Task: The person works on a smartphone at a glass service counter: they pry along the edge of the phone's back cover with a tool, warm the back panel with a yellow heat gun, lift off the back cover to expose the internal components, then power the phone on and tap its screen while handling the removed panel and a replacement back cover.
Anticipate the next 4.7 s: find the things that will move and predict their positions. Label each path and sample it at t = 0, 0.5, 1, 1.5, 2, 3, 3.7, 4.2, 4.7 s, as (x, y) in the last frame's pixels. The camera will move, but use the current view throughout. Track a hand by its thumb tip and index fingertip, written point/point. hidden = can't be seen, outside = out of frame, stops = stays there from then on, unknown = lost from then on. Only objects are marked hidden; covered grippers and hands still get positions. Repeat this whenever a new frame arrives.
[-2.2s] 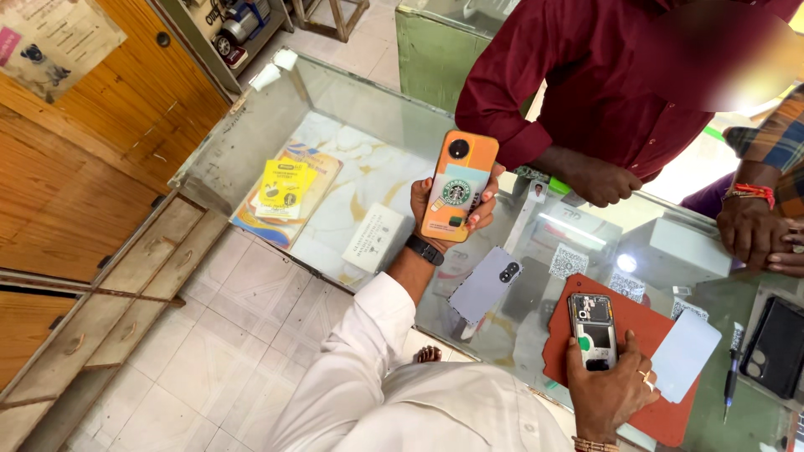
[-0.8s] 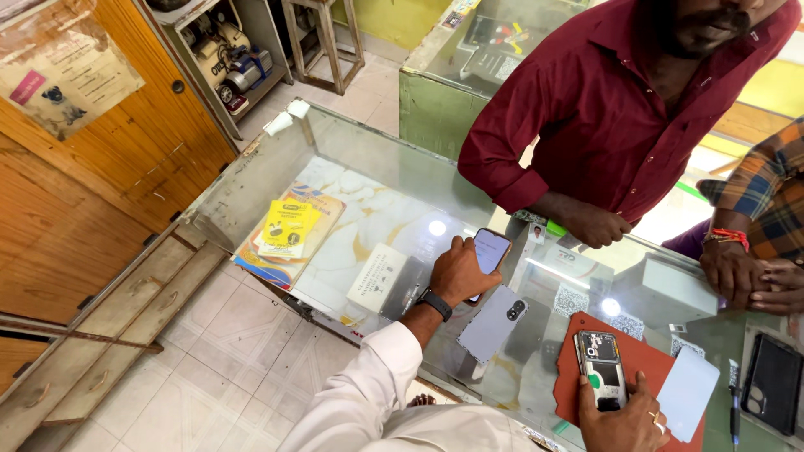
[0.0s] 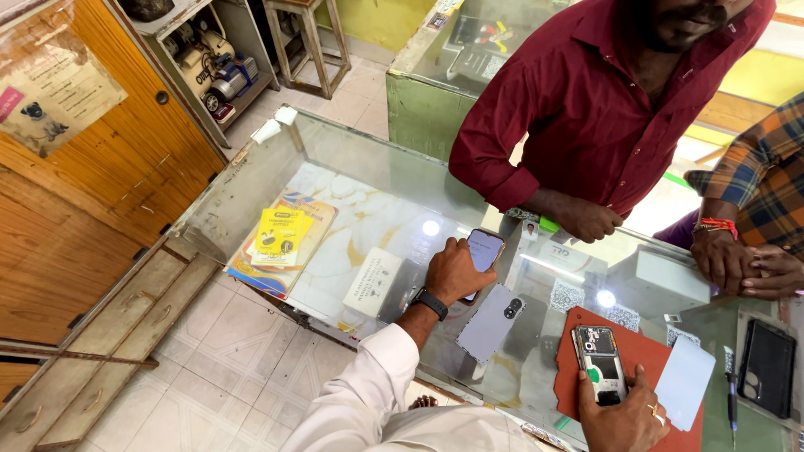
left hand: (488, 272)/(464, 250) (489, 272)/(465, 251) (489, 273)/(465, 251) (491, 273)/(464, 249) (489, 273)/(465, 244) (510, 333)/(500, 308) (508, 366)/(501, 357) (519, 429)/(516, 414) (500, 438)/(502, 412)
right hand: (583, 376)/(640, 373) (583, 376)/(641, 373) (583, 376)/(641, 373) (583, 378)/(640, 377) (586, 373)/(647, 375) (590, 374)/(662, 361) (575, 381)/(641, 351) (576, 381)/(645, 359) (578, 381)/(647, 362)

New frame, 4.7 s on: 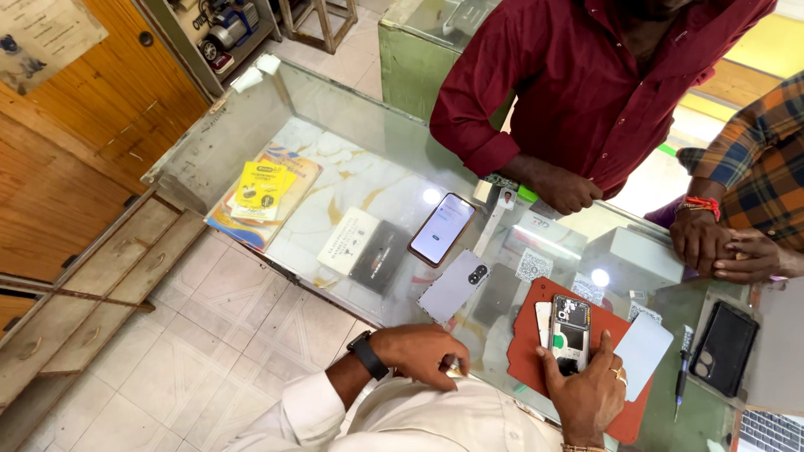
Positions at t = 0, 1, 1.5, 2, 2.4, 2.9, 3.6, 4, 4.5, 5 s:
smartphone in orange case: (442, 230) (442, 230) (446, 226) (447, 226) (445, 222) (504, 271) (568, 301) (696, 314) (682, 310) (706, 290)
left hand: (451, 394)/(458, 371) (446, 265)/(418, 224) (456, 252)/(426, 212) (450, 247)/(430, 210) (451, 246)/(426, 207) (506, 308)/(485, 253) (533, 334)/(514, 270) (474, 301)/(463, 266) (445, 292)/(438, 276) (436, 296)/(431, 285)
right hand: (538, 348)/(608, 335) (541, 350)/(611, 338) (542, 350)/(609, 335) (545, 349)/(613, 337) (548, 349)/(614, 338) (541, 356)/(574, 338) (559, 341)/(560, 324) (685, 347)/(686, 337) (681, 344)/(670, 329) (692, 327)/(682, 316)

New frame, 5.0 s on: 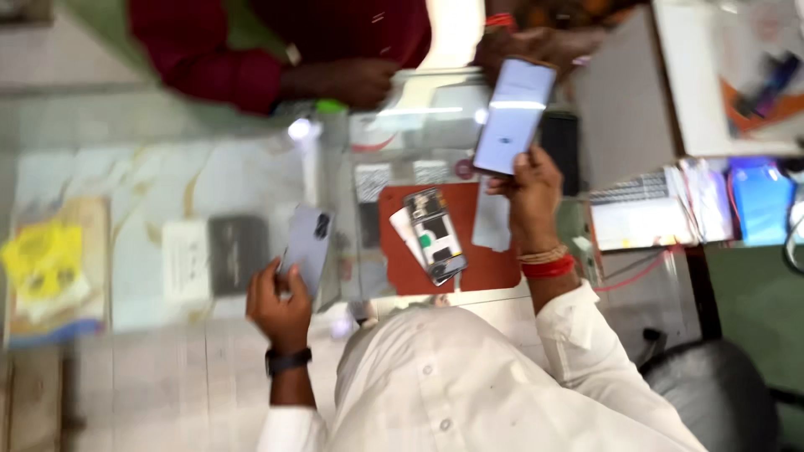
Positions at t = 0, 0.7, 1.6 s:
left hand: (295, 266)/(282, 260) (291, 270)/(283, 266) (428, 263)/(414, 238)
right hand: (522, 155)/(513, 147) (528, 132)/(513, 136) (528, 219)/(536, 228)

